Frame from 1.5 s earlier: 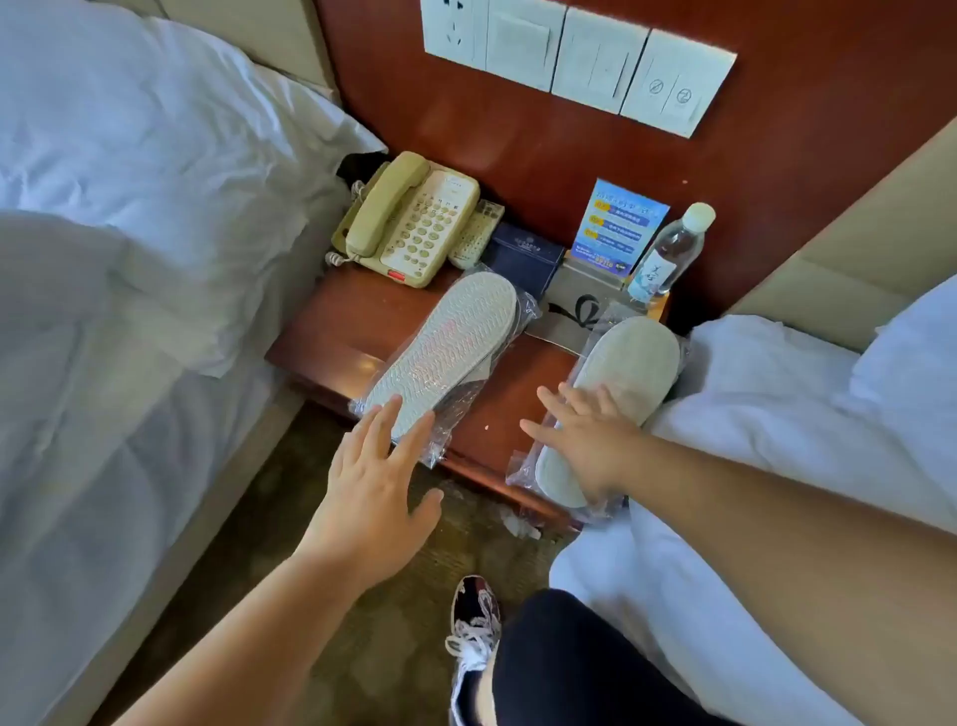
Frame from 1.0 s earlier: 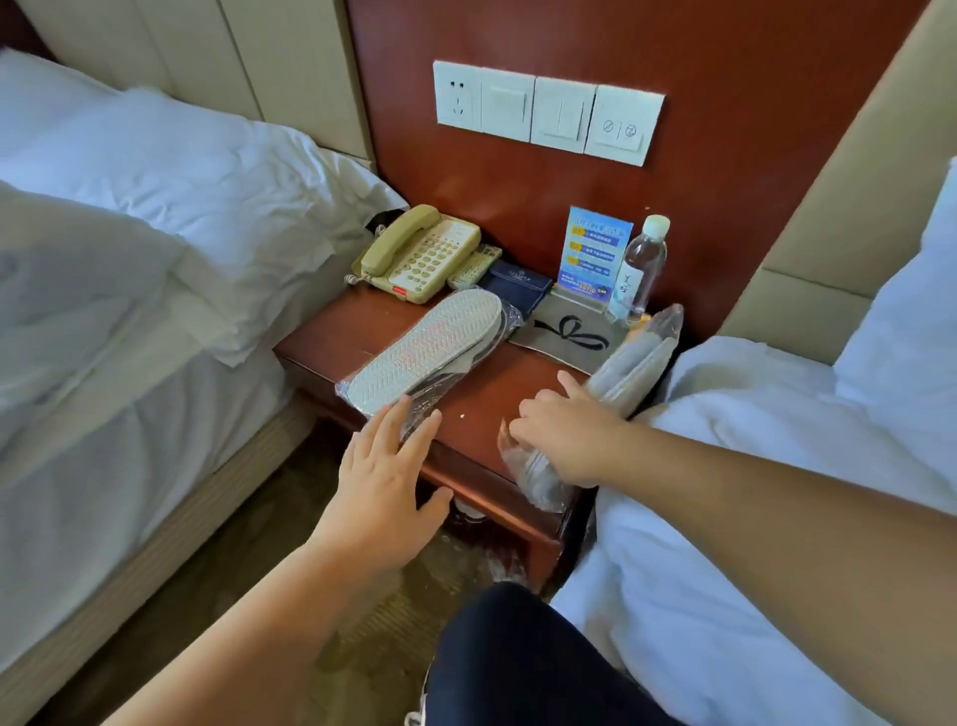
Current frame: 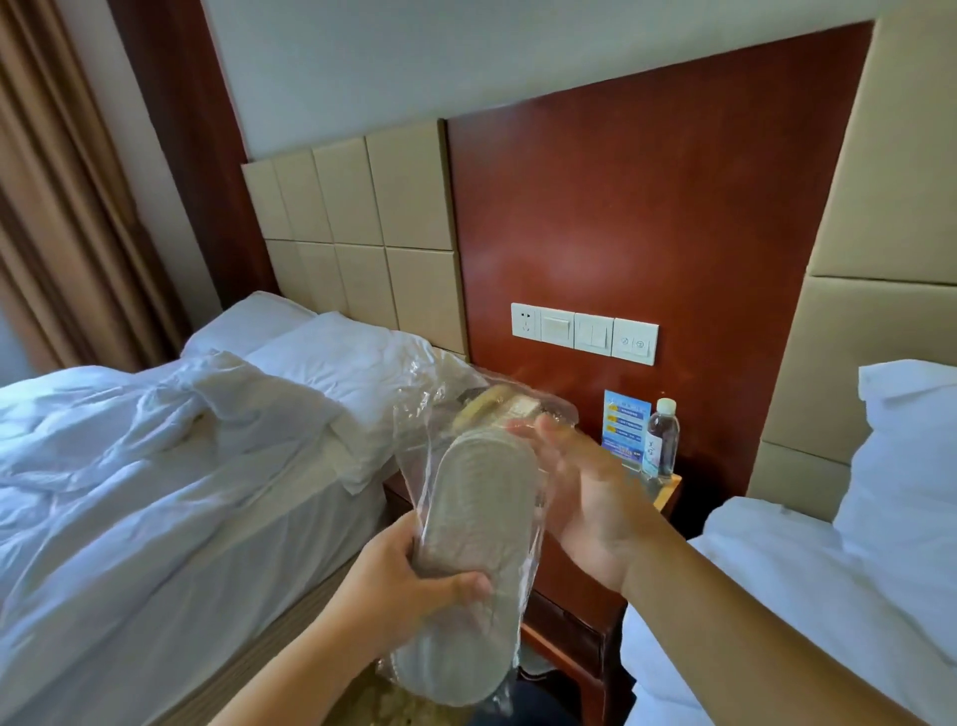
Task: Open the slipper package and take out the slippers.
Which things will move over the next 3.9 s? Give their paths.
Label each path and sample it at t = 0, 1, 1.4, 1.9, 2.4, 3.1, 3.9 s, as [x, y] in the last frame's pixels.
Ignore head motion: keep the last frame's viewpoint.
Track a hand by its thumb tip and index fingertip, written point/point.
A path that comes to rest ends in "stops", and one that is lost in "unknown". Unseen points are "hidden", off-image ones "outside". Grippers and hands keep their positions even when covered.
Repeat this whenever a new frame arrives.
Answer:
pair of plain white slippers: [470, 561] [448, 473] [380, 407] [398, 387] [377, 421] [403, 446] [424, 479]
clear plastic slipper bag: [471, 524] [464, 475] [405, 433] [414, 411] [392, 438] [347, 443] [293, 422]
left hand: [495, 595]/[466, 534] [426, 520]/[401, 468] [363, 452]/[384, 403] [351, 407]/[334, 410] [387, 405]/[380, 395] [335, 401]/[318, 399] [292, 399]/[282, 405]
right hand: [529, 425]/[496, 428] [492, 419]/[500, 461] [488, 413]/[504, 415] [499, 449]/[499, 399] [467, 488]/[461, 429] [522, 449]/[503, 444] [499, 513]/[490, 484]

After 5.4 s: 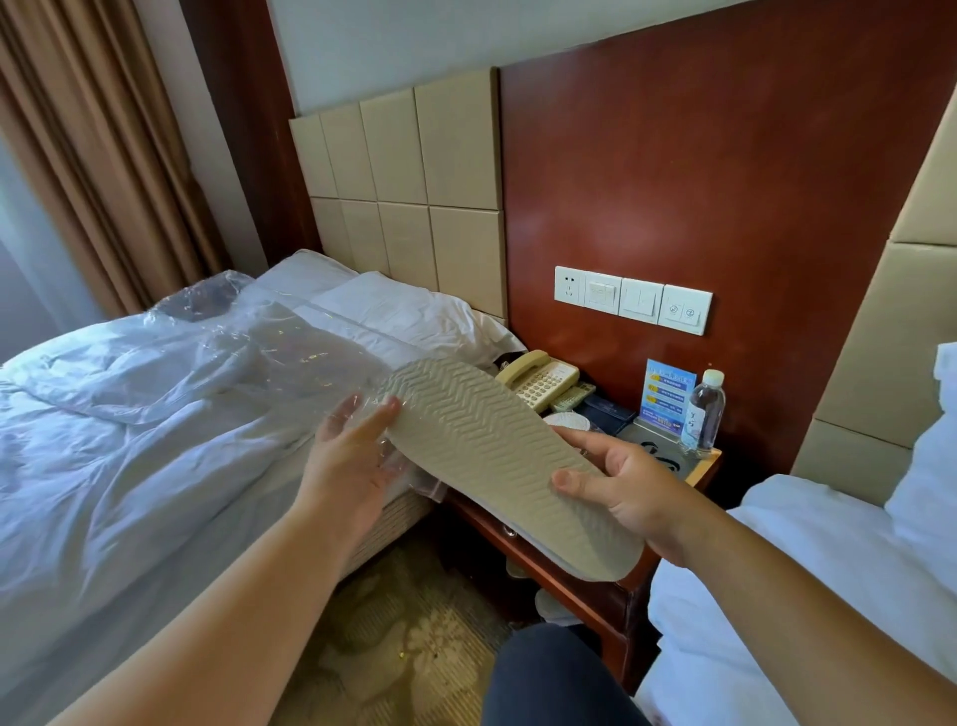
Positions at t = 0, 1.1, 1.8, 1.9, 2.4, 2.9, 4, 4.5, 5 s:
pair of plain white slippers: [505, 464] [565, 456] [642, 495] [639, 495] [645, 482] stops
clear plastic slipper bag: [296, 364] [572, 481] [609, 488] [600, 485] [581, 555] stops
clear plastic slipper bag: [505, 470] [505, 470] [505, 470] [505, 470] [505, 470] [509, 377] [406, 384] [379, 387] [368, 394]
white slipper with dark trim: [502, 462] [502, 462] [502, 462] [502, 462] [502, 462] [511, 396] [414, 358] [370, 366] [338, 362]
white slipper with dark trim: hidden hidden [552, 459] [552, 459] [552, 459] [534, 448] [365, 439] [378, 452] [378, 451]
left hand: [397, 404]/[372, 391] [520, 522]/[490, 480] [506, 480]/[486, 453] [500, 476]/[481, 450] [464, 484]/[449, 459] [461, 471]/[451, 453] [440, 407]/[466, 423] [427, 419]/[428, 428] [430, 425]/[430, 429]
right hand: [550, 473]/[541, 431] [589, 478]/[572, 480] [654, 510]/[685, 476] [656, 516]/[664, 462] [523, 466]/[535, 499] [531, 455]/[525, 449] [450, 457]/[466, 442] [542, 416]/[538, 403] [520, 388]/[528, 383]

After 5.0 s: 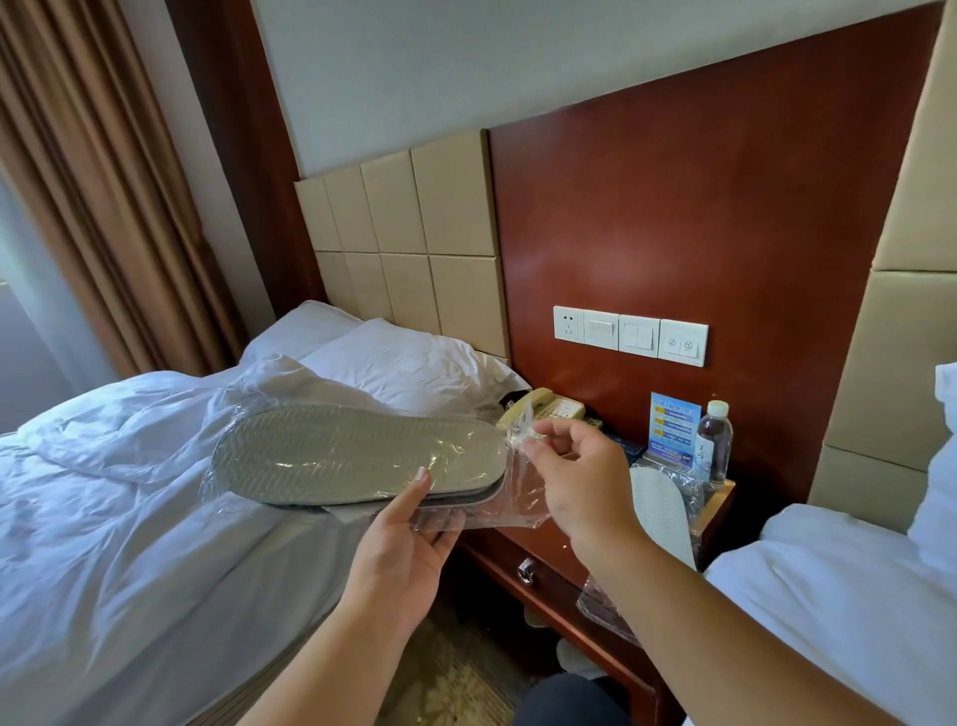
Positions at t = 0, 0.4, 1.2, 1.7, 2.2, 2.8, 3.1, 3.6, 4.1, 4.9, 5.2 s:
clear plastic slipper bag: [381, 464] [391, 466] [380, 463] [378, 463] [381, 459] [391, 477] [378, 470] [339, 458] [292, 434] [293, 425] [341, 398]
white slipper with dark trim: [359, 455] [361, 457] [361, 450] [363, 450] [371, 448] [399, 466] [422, 463] [403, 463] [406, 462] [433, 495] [478, 507]
white slipper with dark trim: [389, 504] [383, 508] [449, 499] [454, 499] [452, 505] [411, 522] [421, 518] [416, 529] [418, 527] [430, 550] [466, 558]
left hand: [439, 476]/[439, 479] [434, 475]/[437, 479] [438, 482]/[442, 481] [438, 483]/[440, 484] [444, 489]/[445, 493] [388, 470]/[390, 466] [343, 451]/[339, 444] [397, 462]/[352, 453] [384, 465]/[347, 460] [386, 471]/[372, 470] [400, 469]/[386, 457]
right hand: [525, 434]/[532, 428] [563, 432]/[572, 419] [496, 472]/[503, 447] [511, 451]/[508, 417] [496, 476]/[491, 435] [484, 514]/[483, 445] [506, 508]/[501, 442] [481, 515]/[486, 452] [482, 514]/[489, 450] [490, 539]/[496, 508] [541, 545]/[542, 505]

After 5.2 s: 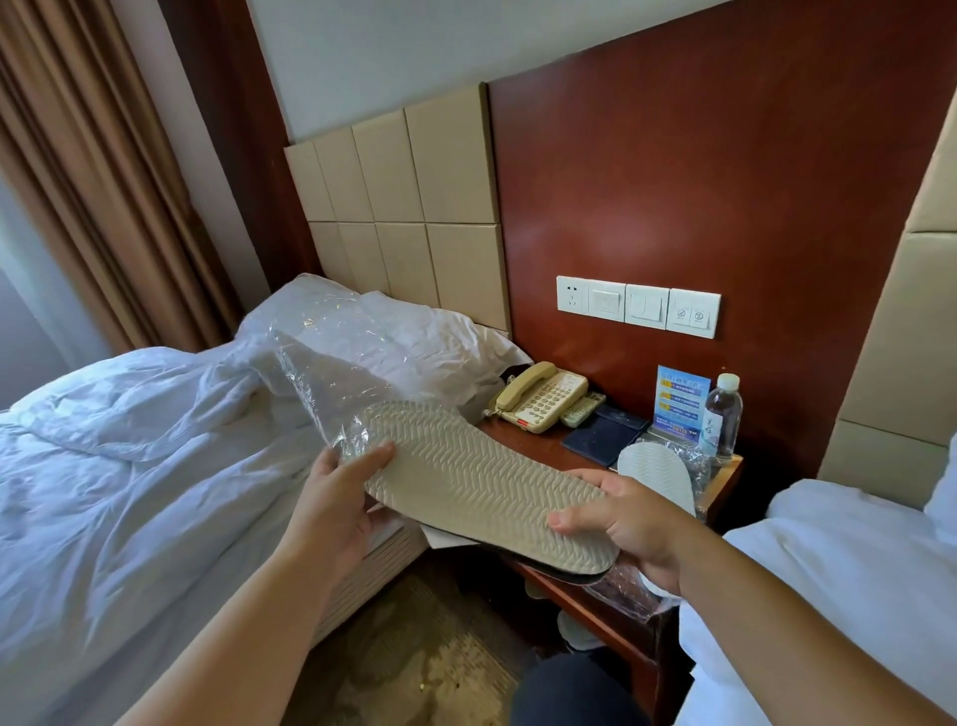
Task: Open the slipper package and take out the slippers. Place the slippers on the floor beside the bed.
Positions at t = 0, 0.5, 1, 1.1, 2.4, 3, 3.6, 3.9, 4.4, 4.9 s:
clear plastic slipper bag: [329, 374] [422, 388] [476, 445] [494, 446] [535, 520] stops
white slipper with dark trim: [478, 488] [562, 496] [606, 450] [604, 450] [505, 365] [483, 374] [423, 384] [403, 405] [407, 406] [446, 536]
white slipper with dark trim: [467, 540] [552, 549] [595, 480] [593, 479] [531, 358] [528, 371] [550, 367] [552, 368] [543, 374] [470, 394]
left hand: [395, 449]/[381, 436] [444, 447]/[427, 435] [489, 492]/[464, 467] [506, 490]/[477, 467] [571, 425]/[519, 388] [542, 434]/[453, 373] [411, 435]/[428, 402] [390, 451]/[405, 428] [388, 449]/[403, 426] [447, 447]/[466, 417]
right hand: [546, 529]/[547, 486] [629, 523]/[618, 487] [647, 478]/[644, 467] [644, 478]/[641, 470] [535, 461]/[563, 414] [525, 452]/[530, 395] [565, 449]/[554, 408] [571, 449]/[556, 408] [565, 446]/[550, 410] [509, 449]/[484, 429]

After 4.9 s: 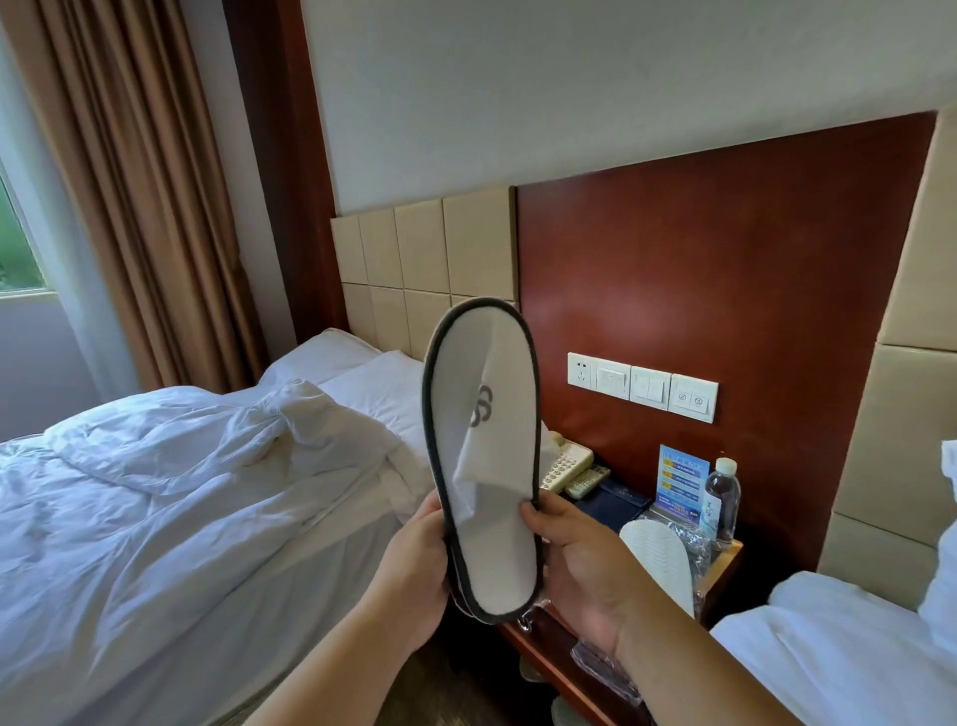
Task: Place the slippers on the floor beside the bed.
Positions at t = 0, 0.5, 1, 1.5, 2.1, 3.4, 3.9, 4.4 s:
white slipper with dark trim: [456, 584] [558, 428] [561, 433] [547, 438] [518, 465] [499, 457] [497, 447] [513, 424]
white slipper with dark trim: [487, 457] [497, 458] [436, 439] [444, 445] [477, 472] [455, 457] [443, 462] [444, 462]
left hand: [463, 502]/[482, 477] [487, 496]/[475, 478] [417, 474]/[416, 460] [427, 478]/[425, 462] [496, 480]/[511, 483] unknown
right hand: [518, 508]/[498, 488] [528, 500]/[522, 474] [556, 506]/[561, 472] [545, 514]/[550, 479] [506, 489]/[484, 465] [459, 529]/[450, 470] [504, 474]/[460, 455] [502, 453]/[487, 456]

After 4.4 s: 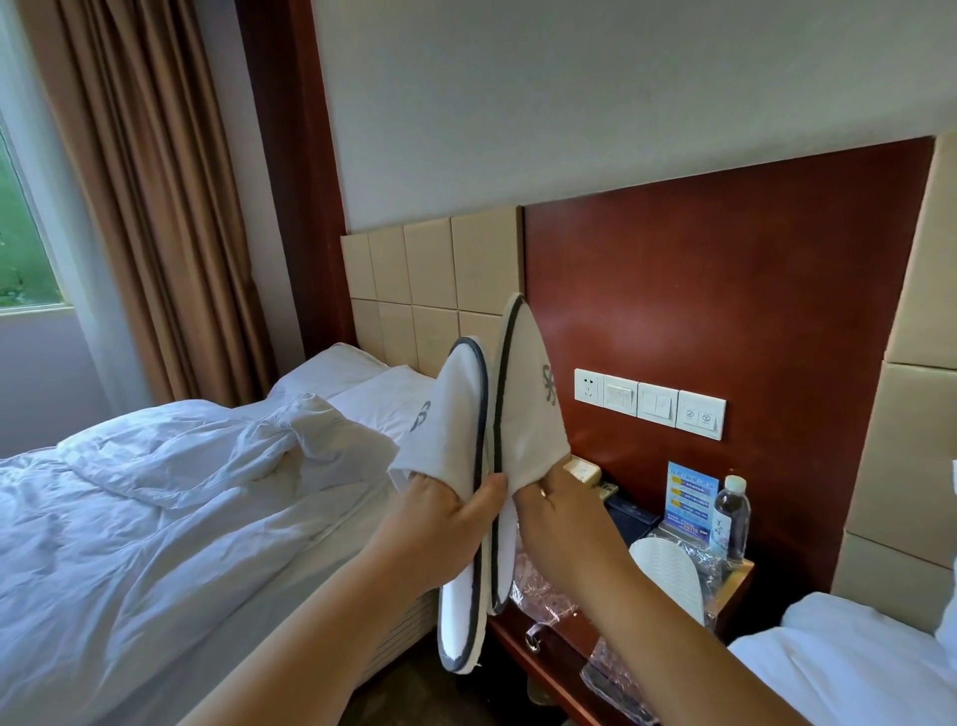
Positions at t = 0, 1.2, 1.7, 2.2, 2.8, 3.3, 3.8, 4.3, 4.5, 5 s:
white slipper with dark trim: [523, 442] [537, 423] [542, 427] [546, 431] [541, 432] [540, 448] [534, 463] [525, 466] [540, 466] [541, 435]
white slipper with dark trim: [456, 479] [423, 488] [404, 474] [419, 471] [422, 457] [430, 460] [429, 471] [421, 474] [434, 475] [501, 539]
left hand: [504, 476]/[481, 502] [432, 493]/[429, 506] [418, 494]/[414, 511] [427, 501]/[426, 481] [437, 483]/[437, 473] [445, 496]/[435, 477] [432, 521]/[436, 522] [435, 511]/[435, 519] [448, 518]/[471, 506] [378, 417]/[378, 411]
right hand: [514, 470]/[498, 473] [517, 431]/[502, 413] unknown

